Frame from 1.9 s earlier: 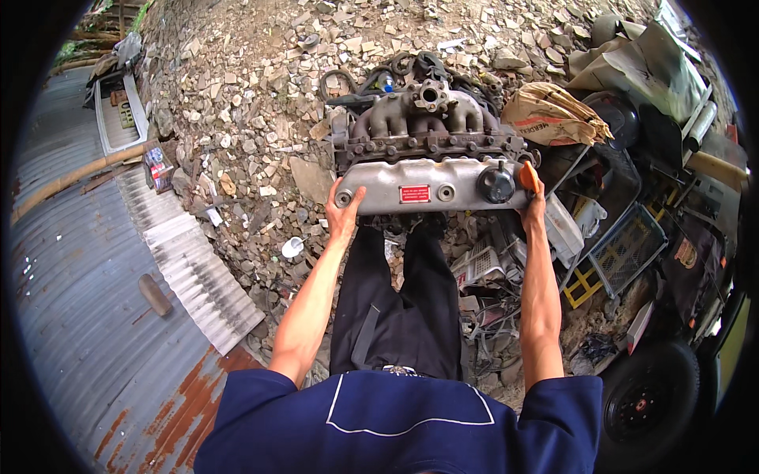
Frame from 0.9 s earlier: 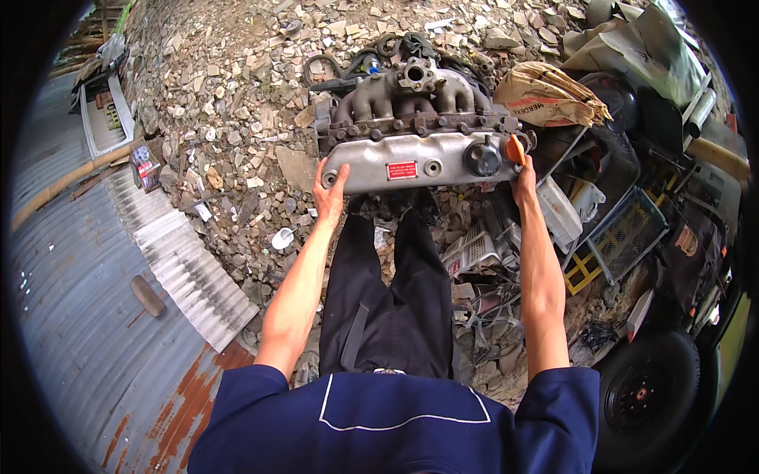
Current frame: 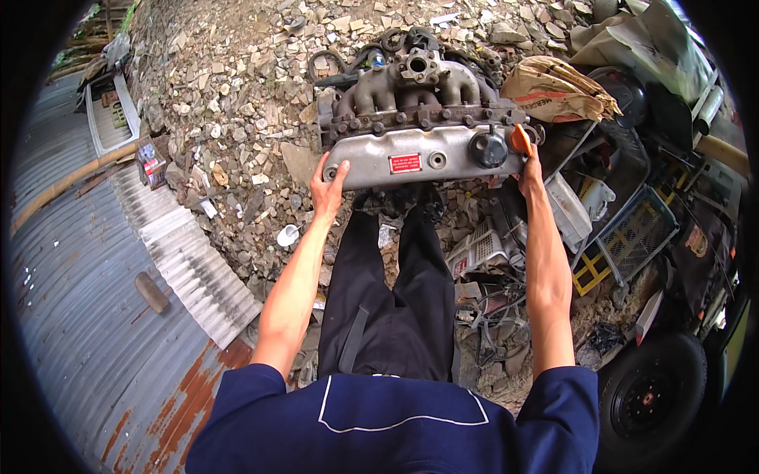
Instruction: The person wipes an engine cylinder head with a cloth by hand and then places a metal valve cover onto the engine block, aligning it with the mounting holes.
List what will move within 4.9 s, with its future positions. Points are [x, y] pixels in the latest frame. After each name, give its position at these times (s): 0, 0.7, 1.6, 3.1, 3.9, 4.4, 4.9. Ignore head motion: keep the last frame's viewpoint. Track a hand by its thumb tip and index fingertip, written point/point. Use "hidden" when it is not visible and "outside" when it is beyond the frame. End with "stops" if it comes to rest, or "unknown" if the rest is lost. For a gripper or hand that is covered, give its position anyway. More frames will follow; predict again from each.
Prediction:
silver metal valve cover with red label: [421, 156] [416, 155] [418, 149] [452, 153] [459, 151] stops
left hand: [348, 163]/[332, 153] [343, 159]/[329, 150] [355, 168]/[310, 147] [493, 159]/[488, 106] [483, 144]/[479, 111] [483, 148]/[481, 117] [481, 149]/[479, 119]
right hand: [529, 141]/[517, 142] [526, 137]/[514, 141] [520, 150]/[515, 146] [488, 161]/[487, 158] stops

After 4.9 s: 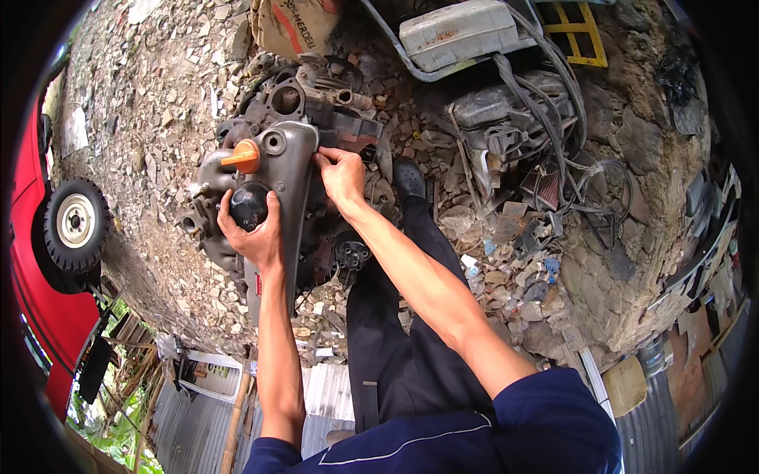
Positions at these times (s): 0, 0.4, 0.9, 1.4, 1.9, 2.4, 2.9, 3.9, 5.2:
silver metal valve cover with red label: [280, 207] [277, 201] [269, 207] [254, 227] [264, 244] [248, 266] [267, 253] [271, 235] [272, 232]
left hand: [270, 191]/[229, 190] [273, 197]/[227, 192] [287, 208]/[232, 213] [286, 223]/[234, 222] [293, 232]/[251, 228] [256, 250]/[235, 248] [275, 302]/[275, 297] [299, 294]/[261, 289] [294, 299]/[266, 299]
right hand: [317, 154]/[321, 148] [316, 156]/[319, 154] [320, 159]/[316, 124] [300, 147]/[301, 109] [301, 162]/[309, 114] [295, 153]/[311, 100] [303, 299]/[254, 289] [306, 308]/[274, 298] [274, 189]/[302, 143]

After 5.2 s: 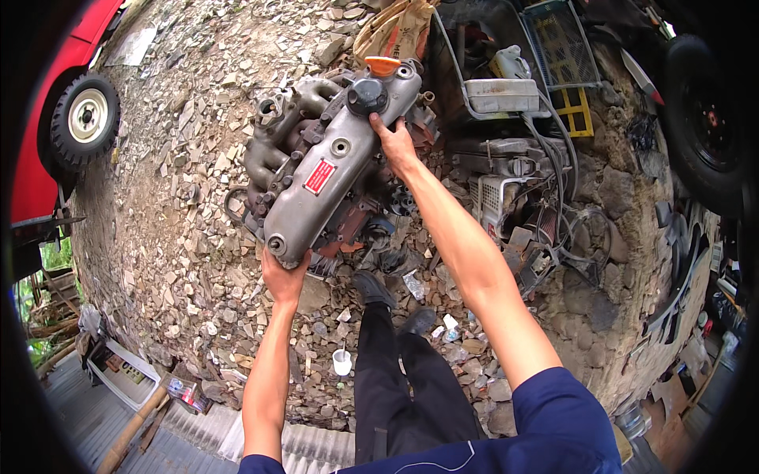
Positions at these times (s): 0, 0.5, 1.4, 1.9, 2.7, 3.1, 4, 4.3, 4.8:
round black rubber sealing washer: hidden hidden hidden [649, 323] [649, 318] [645, 334] [625, 390] hidden hidden
thin metal bolts: hidden hidden hidden [651, 311] [648, 307] [655, 318] [628, 390] [604, 423] outside
left hand: [306, 252]/[274, 240] [308, 248]/[273, 239] [567, 362]/[541, 374] [585, 354]/[582, 346] [626, 302]/[628, 298] [634, 312]/[634, 305] [608, 367]/[602, 363] [582, 394]/[577, 382] [511, 458]/[504, 447]
right hand: [369, 116]/[390, 110] [364, 146]/[389, 135] [538, 404]/[528, 405] [558, 377]/[556, 374] [623, 316]/[630, 306] [624, 312]/[629, 307] [605, 360]/[602, 359] [588, 390]/[578, 392] [527, 441]/[522, 436]

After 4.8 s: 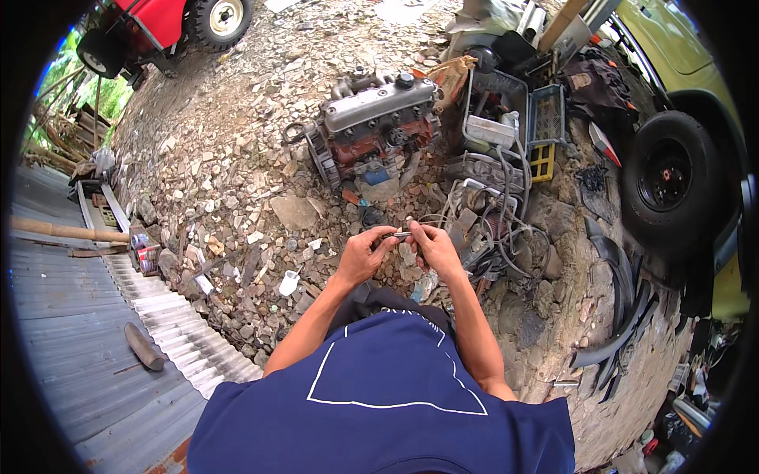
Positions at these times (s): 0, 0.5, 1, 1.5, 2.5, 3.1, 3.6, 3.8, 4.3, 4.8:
thin metal bolts: [398, 233] [342, 225] [337, 222] [355, 212] [385, 180] [393, 161] [393, 161] [389, 158] [385, 157] [401, 149]
left hand: [396, 240]/[394, 228] [342, 223]/[344, 239] [336, 224]/[340, 238] [361, 220]/[362, 222] [384, 197]/[380, 198] [391, 185]/[386, 182] [391, 181]/[386, 179] [380, 177]/[381, 181] [401, 177]/[393, 178] [409, 179]/[400, 158]
right hand: [413, 223]/[411, 245] [366, 222]/[369, 235] [358, 229]/[357, 220] [378, 217]/[380, 222] [395, 188]/[395, 192] [402, 175]/[402, 181] [400, 180]/[401, 178] [406, 172]/[404, 170] [430, 149]/[420, 156] [416, 142]/[405, 152]

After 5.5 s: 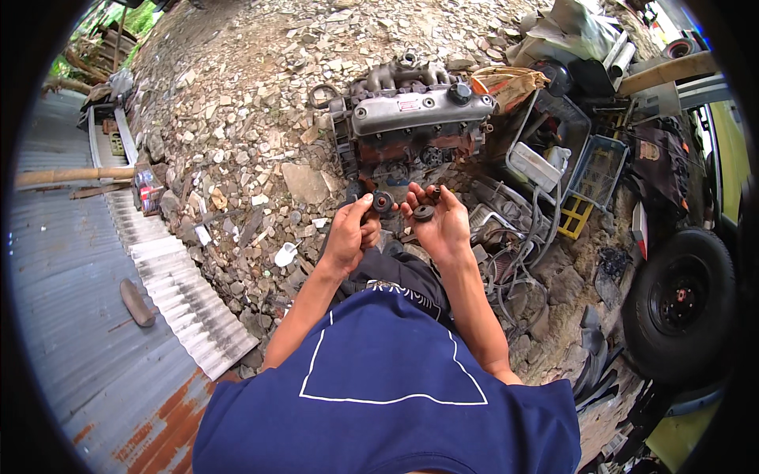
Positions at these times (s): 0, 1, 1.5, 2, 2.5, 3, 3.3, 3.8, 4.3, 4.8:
round black rubber sealing washer: [382, 201] [345, 87] [351, 87] [352, 111] [358, 124] [360, 117] stops
round black rubber sealing washer: [423, 213] [384, 125] [391, 132] hidden hidden hidden hidden hidden hidden [403, 141]
thin metal bolts: [359, 204] [335, 103] [341, 102] [343, 124] hidden hidden hidden hidden hidden [391, 137]
left hand: [366, 196]/[392, 209] [346, 98]/[362, 113] [352, 98]/[363, 119] [355, 119]/[362, 138] [358, 127]/[361, 142] [314, 142]/[318, 158] [307, 143]/[311, 160] [305, 144]/[306, 161] [324, 135]/[326, 152] [404, 139]/[394, 155]
right hand: [443, 188]/[432, 191] [410, 111]/[397, 112] [403, 117]/[400, 113] [370, 128]/[373, 136] [360, 135]/[368, 130] [353, 121]/[363, 122] [358, 122]/[360, 121] [355, 122]/[364, 114] [389, 129]/[383, 137] [408, 142]/[409, 136]

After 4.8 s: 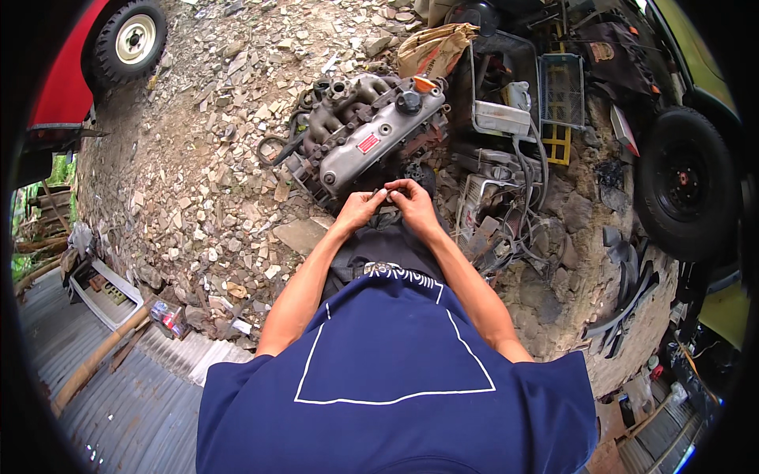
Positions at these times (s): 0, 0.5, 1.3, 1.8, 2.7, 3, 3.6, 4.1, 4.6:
round black rubber sealing washer: [384, 192] [430, 161] [456, 128] [429, 101] [429, 90] [431, 97] hidden hidden hidden
thin metal bolts: [372, 194] [414, 160] [441, 148] [431, 181] [430, 200] [433, 203] [371, 228] hidden hidden
left hand: [385, 191]/[383, 209] [426, 156]/[430, 167] [450, 138]/[453, 148] [433, 172]/[442, 182] [432, 189]/[440, 200] [410, 194]/[431, 204] [352, 216]/[373, 223] [326, 237]/[347, 243] [336, 234]/[356, 244]
right hand: [391, 193]/[388, 186] [448, 157]/[439, 159] [456, 132]/[454, 122] [428, 105]/[428, 94] [428, 103]/[435, 91] [433, 141]/[427, 143] [349, 171]/[347, 166] [336, 181]/[333, 175] [340, 175]/[340, 172]

